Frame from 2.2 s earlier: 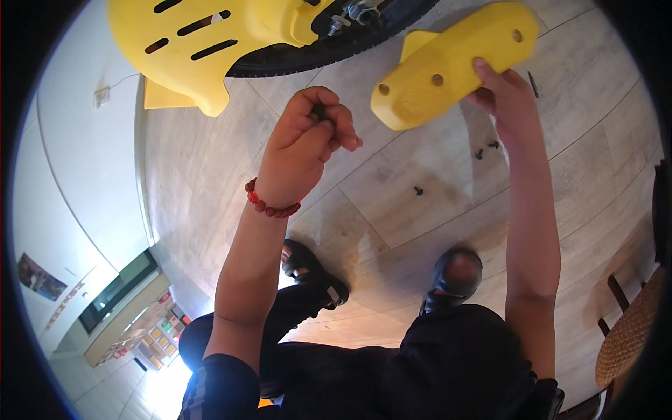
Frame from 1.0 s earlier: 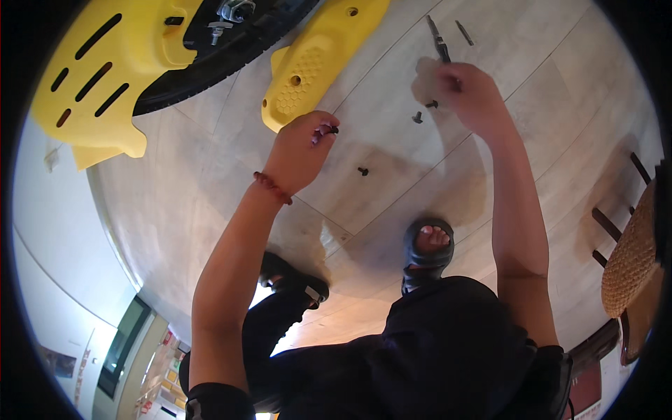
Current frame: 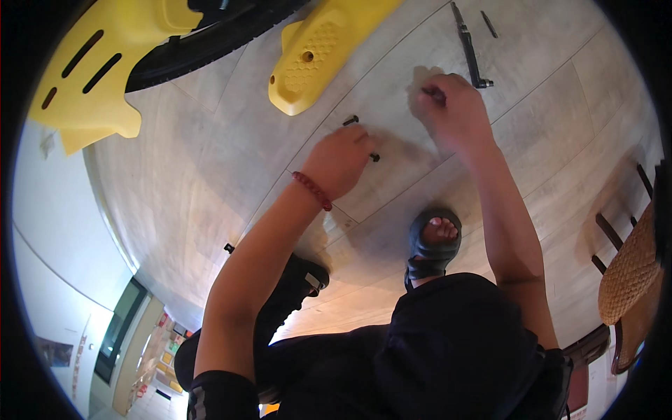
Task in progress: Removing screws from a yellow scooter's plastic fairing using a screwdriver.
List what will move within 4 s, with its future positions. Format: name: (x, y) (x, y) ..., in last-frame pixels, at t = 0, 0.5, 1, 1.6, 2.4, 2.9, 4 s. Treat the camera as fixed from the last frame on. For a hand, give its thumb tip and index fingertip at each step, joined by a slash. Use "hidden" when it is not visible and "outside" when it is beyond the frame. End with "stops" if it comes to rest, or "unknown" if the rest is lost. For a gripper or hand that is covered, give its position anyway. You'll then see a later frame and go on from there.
black screwdriver with socket end: (469, 50) (469, 50) (467, 38) (470, 70) (433, 93) (423, 96) outside
wide-head black screw: (375, 157) (376, 149) (345, 78) (311, 45) (315, 49) (319, 48) outside
short black screw: (432, 92) (440, 90) (451, 87) (451, 87) (451, 87) (451, 87) hidden
left hand: (363, 156)/(373, 147) (367, 153)/(376, 144) (331, 87)/(348, 73) (287, 51)/(315, 36) (291, 56)/(315, 36) (302, 51)/(320, 37) outside
right hand: (425, 95)/(430, 86) (454, 82)/(460, 70) (474, 60)/(482, 54) (473, 112)/(478, 105) (452, 124)/(465, 124) (447, 123)/(462, 127) (372, 40)/(406, 34)

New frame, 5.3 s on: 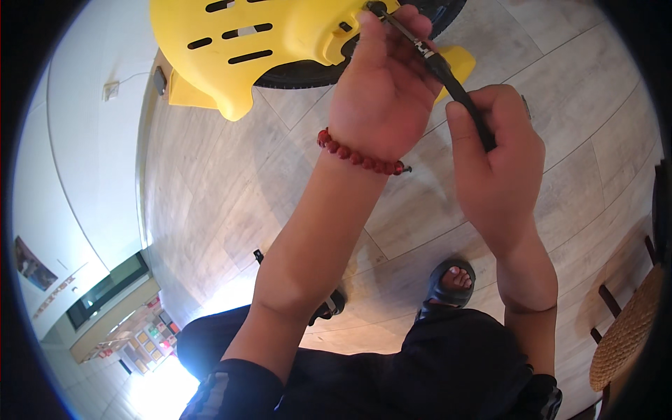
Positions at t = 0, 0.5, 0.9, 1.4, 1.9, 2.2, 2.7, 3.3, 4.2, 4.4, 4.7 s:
black screwdriver with socket end: (445, 73) (443, 69) (443, 76) (451, 76) (450, 81) (451, 88) (446, 88) (438, 94) (437, 95) (439, 96) (449, 94)
left hand: (375, 19)/(404, 14) (398, 30)/(416, 30) (393, 32)/(410, 38) (396, 33)/(416, 36) (399, 27)/(425, 31) (402, 30)/(416, 35) (396, 29)/(422, 33) (397, 30)/(422, 35) (393, 31)/(415, 40) (404, 29)/(428, 35) (409, 31)/(429, 39)
right hand: (454, 109)/(470, 113) (463, 104)/(445, 93) (463, 154)/(462, 84) (479, 135)/(469, 84) (485, 123)/(458, 98) (484, 132)/(484, 89) (482, 130)/(449, 106) (506, 133)/(446, 124) (480, 153)/(431, 139) (479, 155)/(463, 115) (476, 159)/(439, 142)

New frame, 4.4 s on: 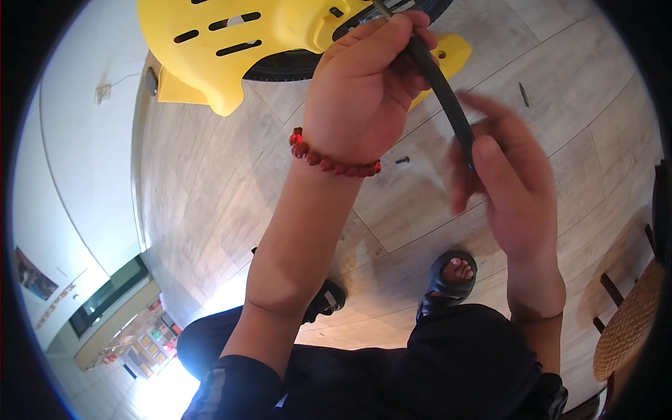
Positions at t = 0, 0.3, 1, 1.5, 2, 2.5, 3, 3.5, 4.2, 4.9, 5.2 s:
black screwdriver with socket end: (437, 80) (447, 77) (451, 74) (442, 83) (438, 81) (436, 83) (446, 83) (451, 79) (442, 84) (459, 70) (446, 85)
left hand: (397, 13)/(423, 18) (402, 14)/(423, 22) (405, 16)/(428, 23) (401, 28)/(421, 37) (401, 5)/(420, 22) (390, 14)/(423, 25) (386, 15)/(432, 21) (400, 18)/(436, 26) (392, 22)/(419, 30) (397, 15)/(433, 26) (390, 28)/(426, 36)
right hand: (480, 140)/(462, 100) (478, 144)/(438, 127) (509, 124)/(478, 97) (489, 140)/(439, 136) (464, 155)/(444, 121) (458, 145)/(451, 105) (479, 143)/(434, 140) (499, 135)/(471, 112) (491, 126)/(442, 103) (499, 120)/(464, 153) (486, 143)/(488, 89)

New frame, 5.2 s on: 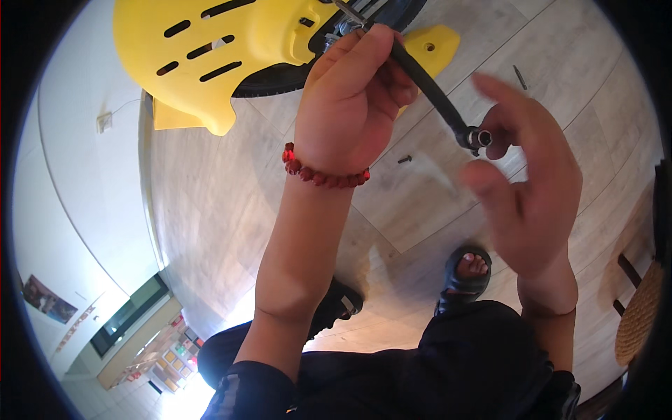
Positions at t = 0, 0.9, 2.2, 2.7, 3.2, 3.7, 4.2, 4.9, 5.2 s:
black screwdriver with socket end: (424, 81) (421, 68) (419, 77) (422, 75) (410, 68) (407, 77) (418, 74) (402, 167) (372, 183)
left hand: (361, 30)/(398, 33) (361, 21)/(395, 27) (361, 24)/(395, 29) (365, 20)/(400, 26) (363, 17)/(399, 28) (358, 21)/(398, 26) (364, 18)/(397, 26) (396, 133)/(403, 133) (363, 195)/(361, 187)
right hand: (469, 136)/(468, 79) (460, 116)/(424, 132) (416, 156)/(454, 74) (435, 146)/(460, 75) (428, 126)/(452, 72) (419, 134)/(439, 82) (441, 105)/(452, 71) (423, 201)/(425, 164) (527, 87)/(525, 75)

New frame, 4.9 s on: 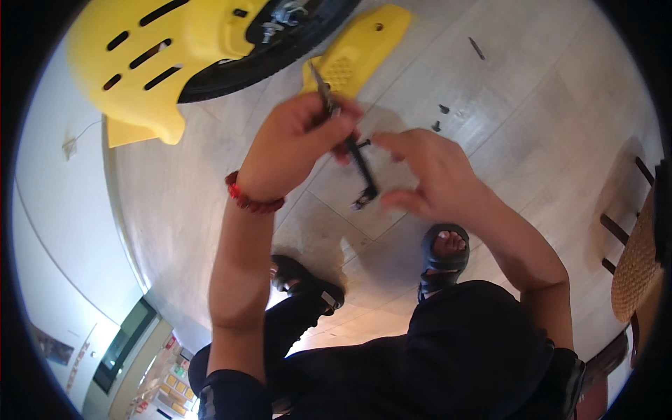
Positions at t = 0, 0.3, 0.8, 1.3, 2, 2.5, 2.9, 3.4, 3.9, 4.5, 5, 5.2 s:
yellow plastic footrest cover: (358, 50) (358, 50) (340, 71) (343, 75) (346, 71) outside outside outside outside outside (290, 4) (288, 4)
black screwdriver with socket end: (352, 147) (332, 172) (324, 184) (313, 187) stops
left hand: (346, 114)/(354, 114) (326, 186)/(323, 178) (325, 201)/(317, 186) (311, 194)/(309, 178) (304, 143)/(273, 128) (256, 88)/(197, 78) (271, 57)/(208, 47) (273, 55)/(217, 68) (269, 52)/(224, 66) (266, 47)/(219, 63) (280, 41)/(229, 64) (276, 44)/(230, 66)
right hand: (384, 181)/(379, 143) (484, 57)/(482, 46) (399, 50)/(370, 13) (404, 53)/(373, 12) (412, 47)/outside outside outside outside outside outside outside outside

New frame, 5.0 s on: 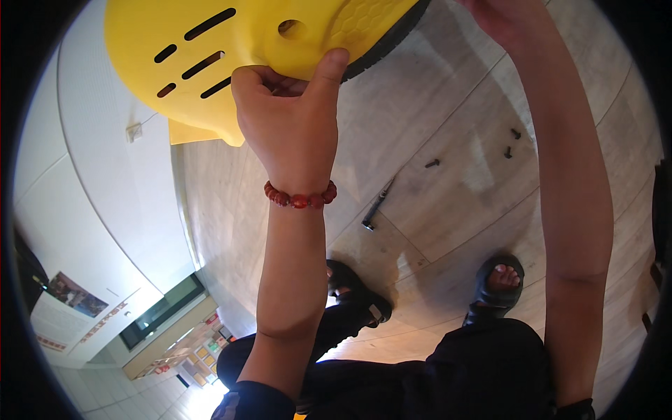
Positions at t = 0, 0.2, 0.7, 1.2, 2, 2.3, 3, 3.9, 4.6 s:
yellow plastic footrest cover: (331, 25) (330, 26) (330, 31) (333, 33) (336, 34) (339, 17) (339, 7) outside outside
left hand: (340, 55)/(290, 76) (336, 58)/(291, 77) (336, 63)/(289, 77) (341, 60)/(284, 71) (345, 60)/(286, 70) (332, 61)/(274, 69) (303, 58)/(319, 48) (280, 63)/(289, 44) (273, 70)/(291, 50)

